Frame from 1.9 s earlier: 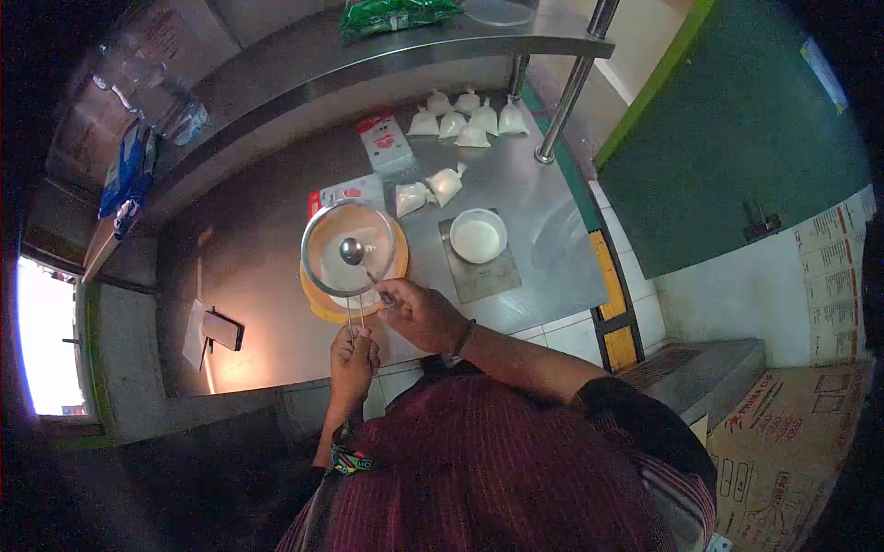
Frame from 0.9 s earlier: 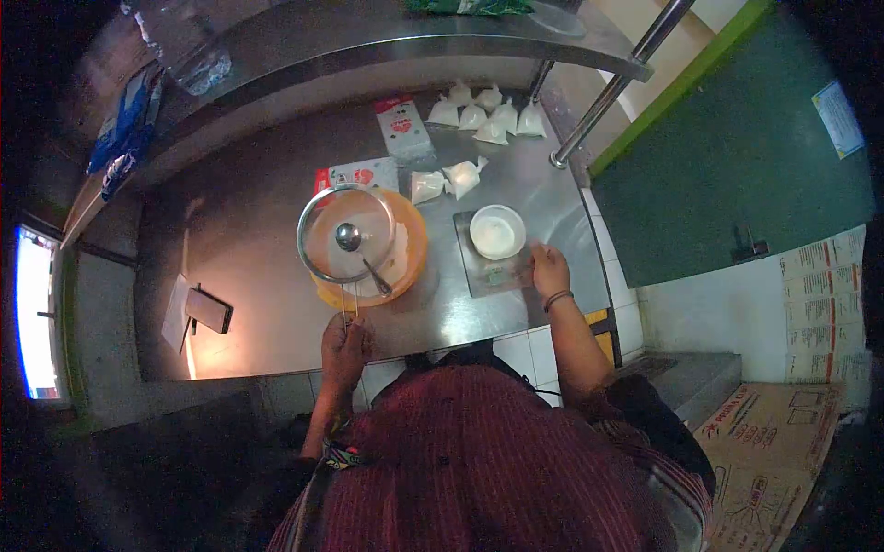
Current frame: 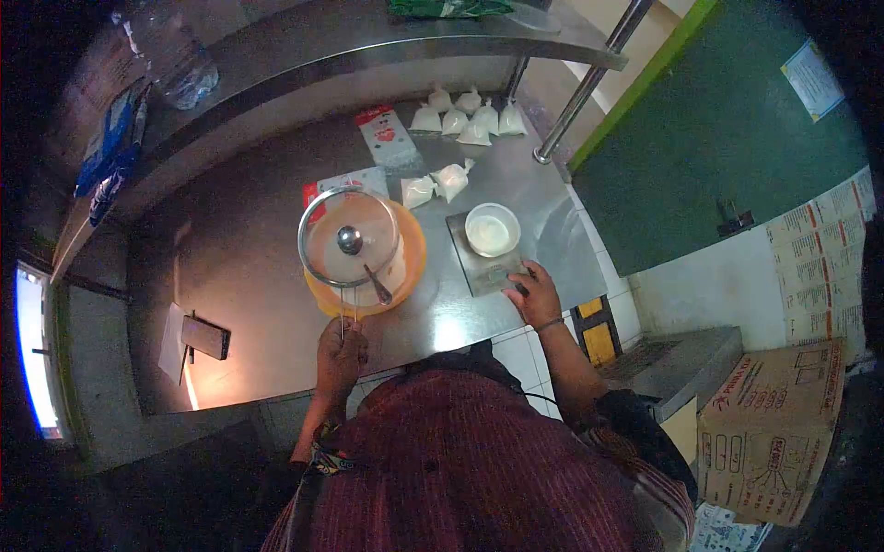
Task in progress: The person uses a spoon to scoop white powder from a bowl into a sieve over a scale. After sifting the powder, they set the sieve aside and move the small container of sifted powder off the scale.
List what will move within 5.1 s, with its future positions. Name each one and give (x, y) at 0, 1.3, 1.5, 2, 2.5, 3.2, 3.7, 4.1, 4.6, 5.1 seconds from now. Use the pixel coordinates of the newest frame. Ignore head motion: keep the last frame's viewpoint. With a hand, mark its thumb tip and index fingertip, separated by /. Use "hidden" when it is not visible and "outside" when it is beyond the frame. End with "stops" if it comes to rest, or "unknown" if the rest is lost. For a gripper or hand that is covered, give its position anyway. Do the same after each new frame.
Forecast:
right hand: (505, 291)/(514, 272) (520, 240)/(528, 237) (515, 263)/(536, 248) (477, 296)/(500, 264) (491, 283)/(516, 249) (493, 285)/(521, 241) (475, 295)/(503, 254) (458, 296)/(481, 257) (452, 304)/(476, 266) (505, 290)/(507, 275)

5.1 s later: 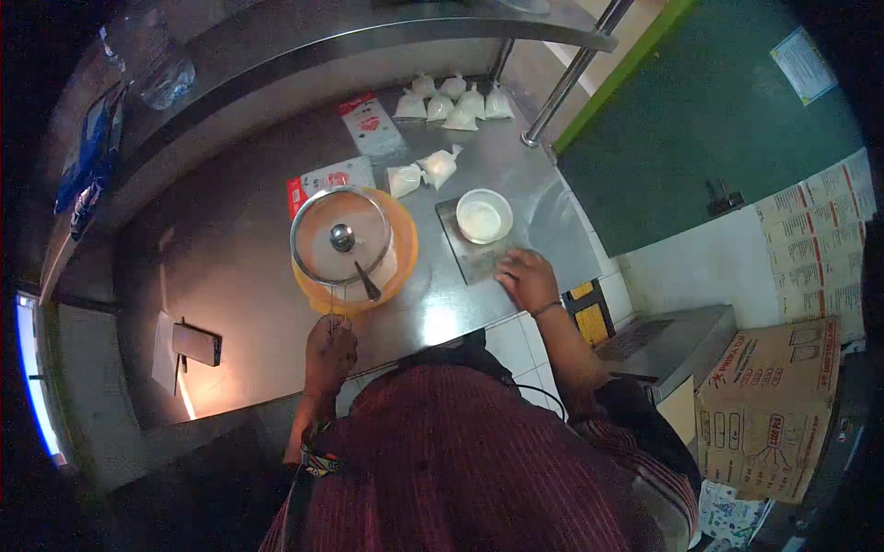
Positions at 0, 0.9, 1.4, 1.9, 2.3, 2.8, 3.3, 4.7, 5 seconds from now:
right hand: (499, 276)/(501, 260) (501, 275)/(499, 266) (505, 274)/(497, 266) (507, 276)/(497, 266) (506, 276)/(496, 267) (507, 276)/(497, 266) (502, 275)/(499, 266) (539, 219)/(533, 227) (555, 248)/(549, 258)

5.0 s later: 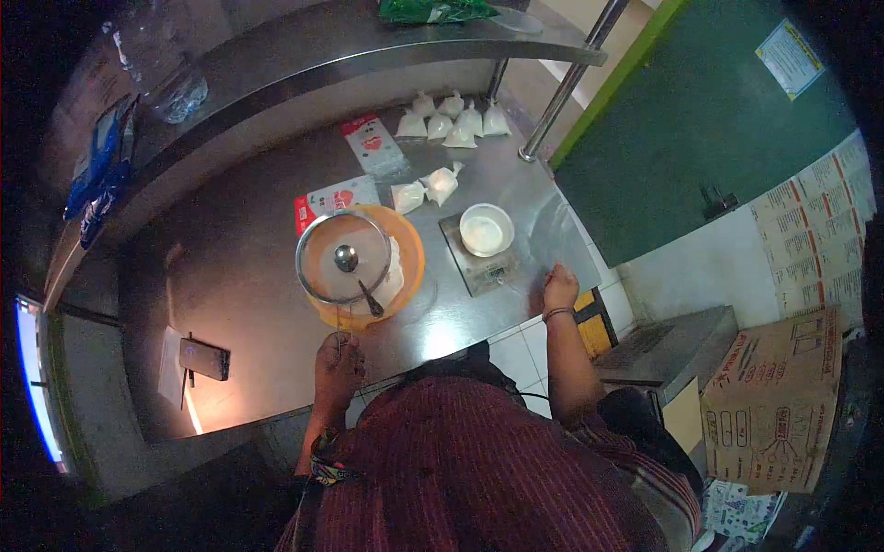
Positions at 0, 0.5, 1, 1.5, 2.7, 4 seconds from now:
metal mesh sieve: (343, 257) (352, 254) (360, 254) (374, 256) (389, 256) (386, 256)
metal spoon: (356, 277) (367, 275) (375, 275) (390, 276) (405, 275) (401, 275)
small white plastic container: (486, 230) (486, 230) (486, 230) (487, 227) (535, 225) (540, 228)
left hand: (353, 335)/(356, 341) (362, 333)/(367, 339) (377, 335)/(378, 341) (395, 335)/(396, 342) (408, 332)/(409, 340) (405, 331)/(406, 339)
right hand: (555, 259)/(550, 269) (540, 258)/(536, 261) (513, 235)/(515, 229) (512, 226)/(510, 215) (555, 233)/(556, 221) (530, 268)/(532, 270)

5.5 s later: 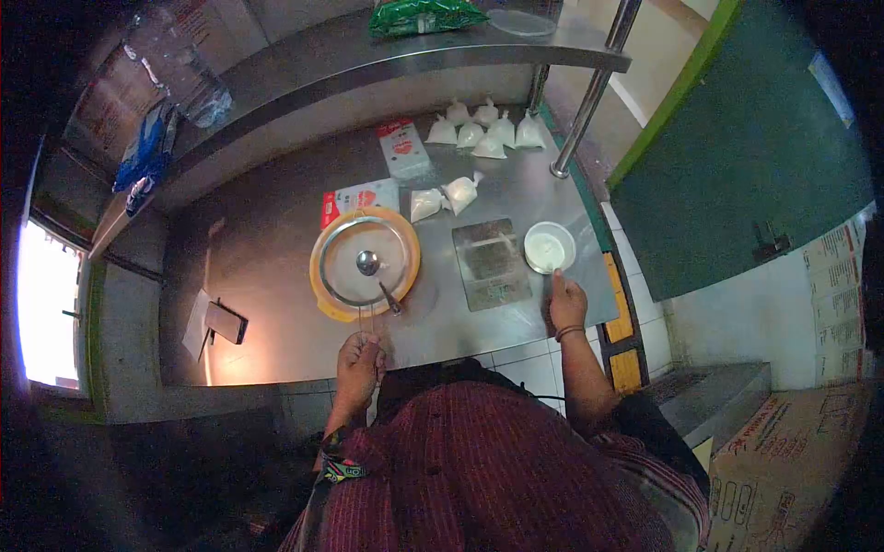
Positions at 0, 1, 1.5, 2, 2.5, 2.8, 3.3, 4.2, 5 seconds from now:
right hand: (556, 269)/(556, 292) (521, 300)/(528, 297) (503, 308)/(506, 294) (504, 304)/(509, 300) (506, 301)/(511, 296) (506, 304)/(511, 300) (561, 274)/(567, 283) (574, 252)/(568, 267) (568, 258)/(569, 261)

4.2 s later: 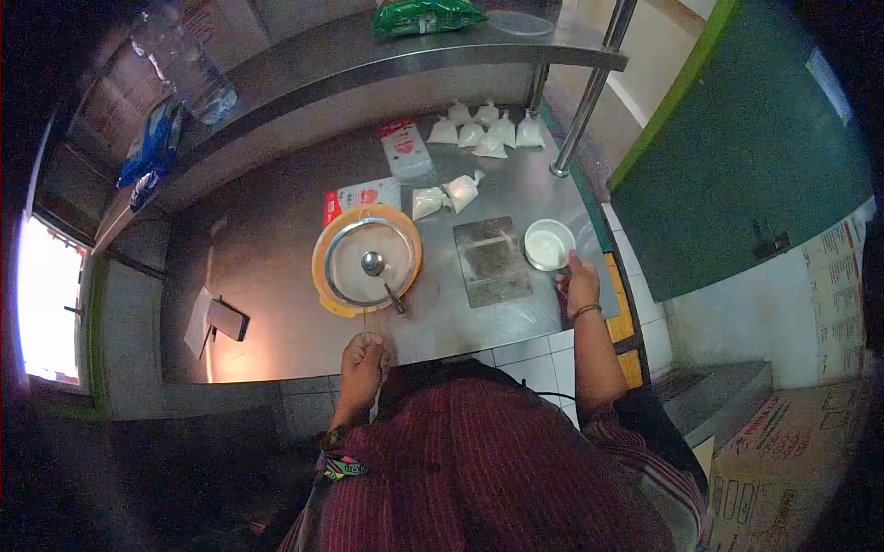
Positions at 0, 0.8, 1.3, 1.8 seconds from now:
right hand: (574, 248)/(568, 263) (568, 255)/(569, 257) (567, 264)/(571, 261) (559, 259)/(562, 249)

